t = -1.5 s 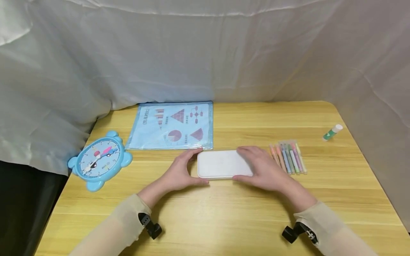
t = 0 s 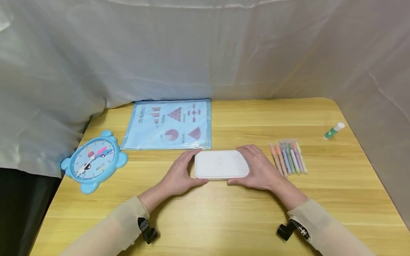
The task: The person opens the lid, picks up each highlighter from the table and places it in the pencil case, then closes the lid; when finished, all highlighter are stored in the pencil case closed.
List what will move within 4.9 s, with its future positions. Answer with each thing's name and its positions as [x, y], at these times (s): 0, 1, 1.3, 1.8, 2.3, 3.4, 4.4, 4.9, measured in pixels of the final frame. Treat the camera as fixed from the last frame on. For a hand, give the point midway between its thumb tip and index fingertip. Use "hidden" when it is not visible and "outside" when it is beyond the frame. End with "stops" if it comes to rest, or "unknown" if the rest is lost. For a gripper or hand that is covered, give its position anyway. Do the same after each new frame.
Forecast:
white plastic pencil case: [226, 164] [227, 164] [227, 164] [229, 160] [229, 157] stops
right hand: [233, 165] [236, 158] [241, 151] [252, 138] [257, 133] [256, 133] [256, 134] [266, 133]

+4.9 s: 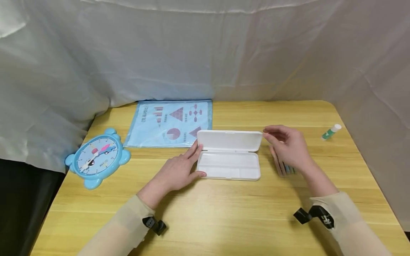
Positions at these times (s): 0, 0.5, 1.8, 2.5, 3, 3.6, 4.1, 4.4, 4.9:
orange highlighter: [276, 161] [276, 161] [273, 156] [272, 144] [242, 150] [225, 158] [224, 163] stops
right hand: [265, 132] [277, 147] [276, 165] [277, 151] [245, 152] [232, 159] [231, 162] [235, 160] [253, 153]

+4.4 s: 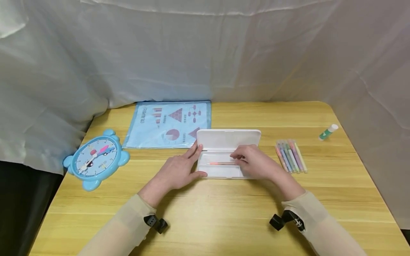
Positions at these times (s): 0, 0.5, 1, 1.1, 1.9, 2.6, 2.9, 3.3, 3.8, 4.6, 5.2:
peach-orange highlighter: [281, 159] hidden hidden hidden [279, 159] [275, 158] [271, 156] [253, 154] [233, 153] [223, 161] [224, 160]
right hand: [234, 160] [252, 154] [273, 155] [277, 157] [280, 167] [279, 163] [275, 160] [259, 157] [238, 156] [229, 160] [255, 151]

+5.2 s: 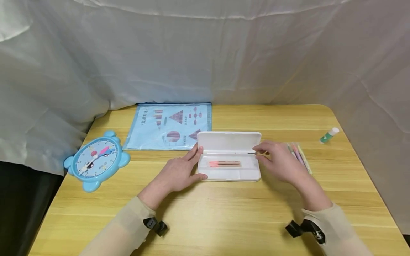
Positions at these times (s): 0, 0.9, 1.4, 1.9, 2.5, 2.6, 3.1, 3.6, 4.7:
blue highlighter: [284, 156] [284, 156] [285, 160] [283, 151] [272, 142] [267, 142] [243, 147] [224, 156] [224, 160]
right hand: [256, 154] [290, 164] [285, 167] [288, 157] [277, 147] [273, 147] [250, 150] [232, 157] [237, 158]

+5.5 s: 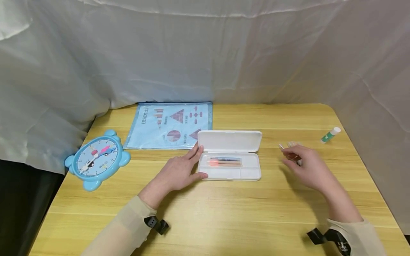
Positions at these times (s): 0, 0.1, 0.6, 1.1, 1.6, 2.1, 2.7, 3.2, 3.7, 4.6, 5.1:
gray-green highlighter: [283, 149] [283, 149] [283, 149] [287, 161] [282, 154] [271, 146] [241, 148] [223, 155] stops
right hand: [282, 157] [287, 159] [294, 168] [293, 169] [290, 161] [278, 152] [250, 152] [234, 156] [233, 157] [254, 155] [291, 155]

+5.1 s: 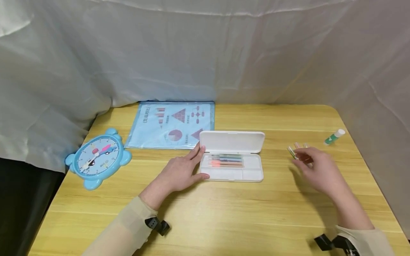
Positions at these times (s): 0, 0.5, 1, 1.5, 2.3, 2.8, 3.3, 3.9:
white and green highlighter: [293, 153] [293, 153] [298, 162] [294, 155] [237, 164] [222, 171] [221, 176] [224, 176]
right hand: [294, 157] [304, 170] [303, 170] [298, 160] [246, 166] [231, 171] [229, 175] [242, 167]

